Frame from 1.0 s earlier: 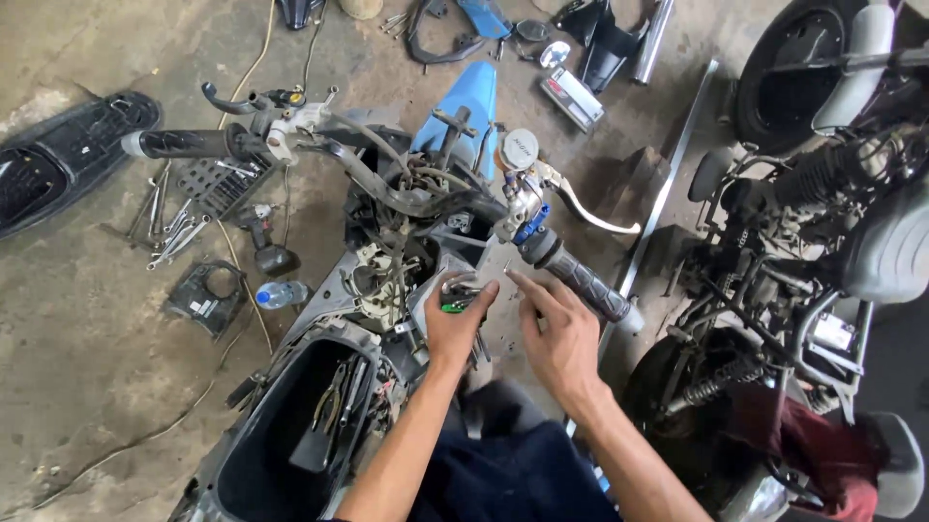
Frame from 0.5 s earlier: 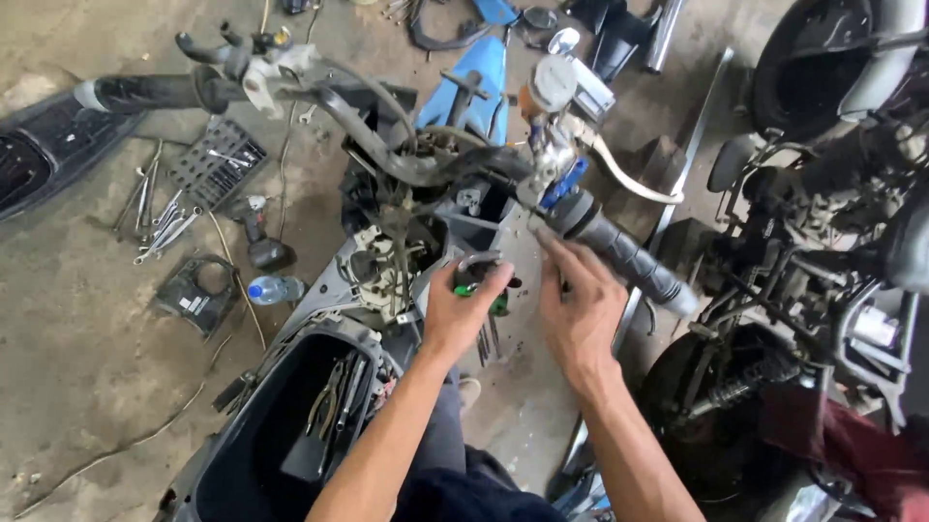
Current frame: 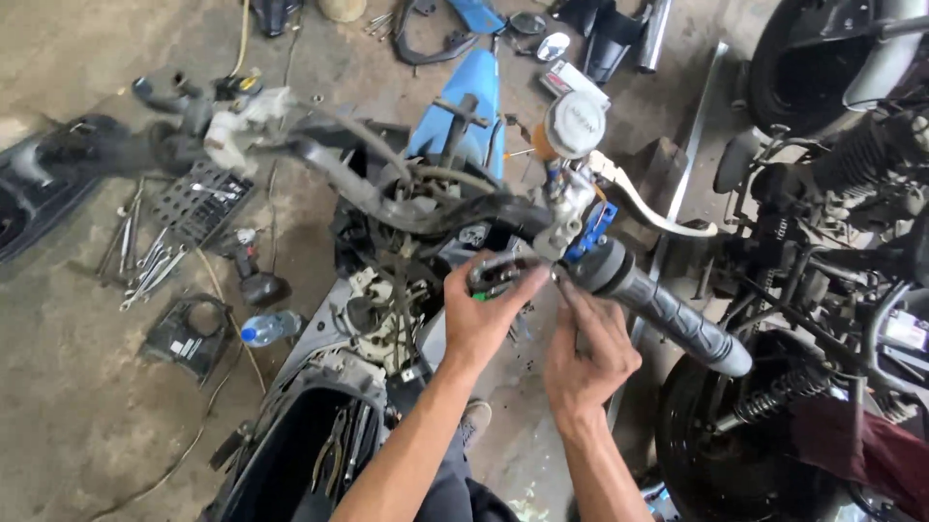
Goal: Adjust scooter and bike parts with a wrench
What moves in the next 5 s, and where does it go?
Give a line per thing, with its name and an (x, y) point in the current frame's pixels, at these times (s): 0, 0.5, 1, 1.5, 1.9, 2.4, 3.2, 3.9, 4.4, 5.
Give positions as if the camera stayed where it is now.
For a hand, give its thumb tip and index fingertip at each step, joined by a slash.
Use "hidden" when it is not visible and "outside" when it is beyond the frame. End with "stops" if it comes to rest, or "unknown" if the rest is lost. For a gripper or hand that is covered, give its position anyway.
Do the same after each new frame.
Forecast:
metal hand tool bunch with green tip: (498, 277) (496, 276) (497, 270) (501, 274) (493, 271) (496, 274) (421, 218) (423, 223) (440, 266) (450, 285)
left hand: (553, 271)/(526, 269) (547, 290)/(519, 266) (552, 278)/(523, 266) (558, 281)/(532, 269) (548, 276)/(521, 266) (548, 277)/(515, 270) (463, 202)/(452, 193) (461, 214)/(454, 200) (493, 254)/(484, 248) (516, 292)/(495, 274)
right hand: (569, 294)/(559, 284) (568, 299)/(566, 292) (573, 298)/(567, 291) (562, 299)/(566, 291) (550, 296)/(556, 290) (553, 293)/(552, 284) (546, 288)/(504, 278) (523, 279)/(488, 255) (543, 274)/(523, 273) (548, 288)/(530, 291)

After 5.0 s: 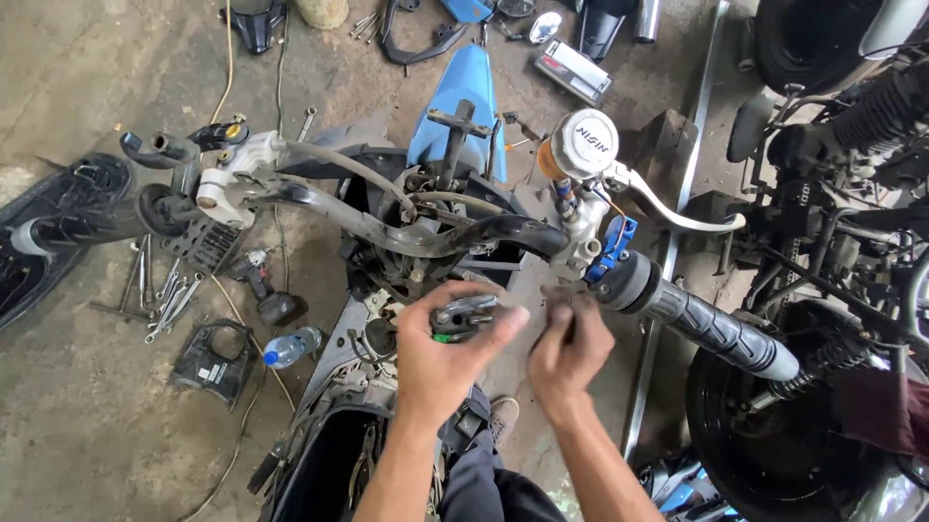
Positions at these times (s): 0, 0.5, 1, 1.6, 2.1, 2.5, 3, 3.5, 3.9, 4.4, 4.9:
metal hand tool bunch with green tip: (463, 316) (512, 301) (513, 299) (509, 299) (511, 295) (512, 295) (518, 296) (517, 296) (517, 296) (537, 319) (546, 333)
left hand: (533, 319)/(509, 299) (562, 299)/(538, 285) (567, 299)/(540, 284) (574, 297)/(540, 290) (566, 298)/(536, 276) (571, 297)/(540, 279) (571, 301)/(545, 280) (573, 295)/(536, 281) (575, 297)/(541, 274) (579, 287)/(544, 307) (586, 315)/(557, 304)
right hand: (566, 304)/(547, 306) (581, 314)/(577, 301) (584, 312)/(575, 299) (583, 301)/(570, 300) (582, 307)/(573, 303) (585, 304)/(574, 332) (581, 300)/(580, 283) (586, 321)/(575, 315) (580, 317)/(567, 322) (575, 307)/(553, 310) (569, 289)/(558, 291)

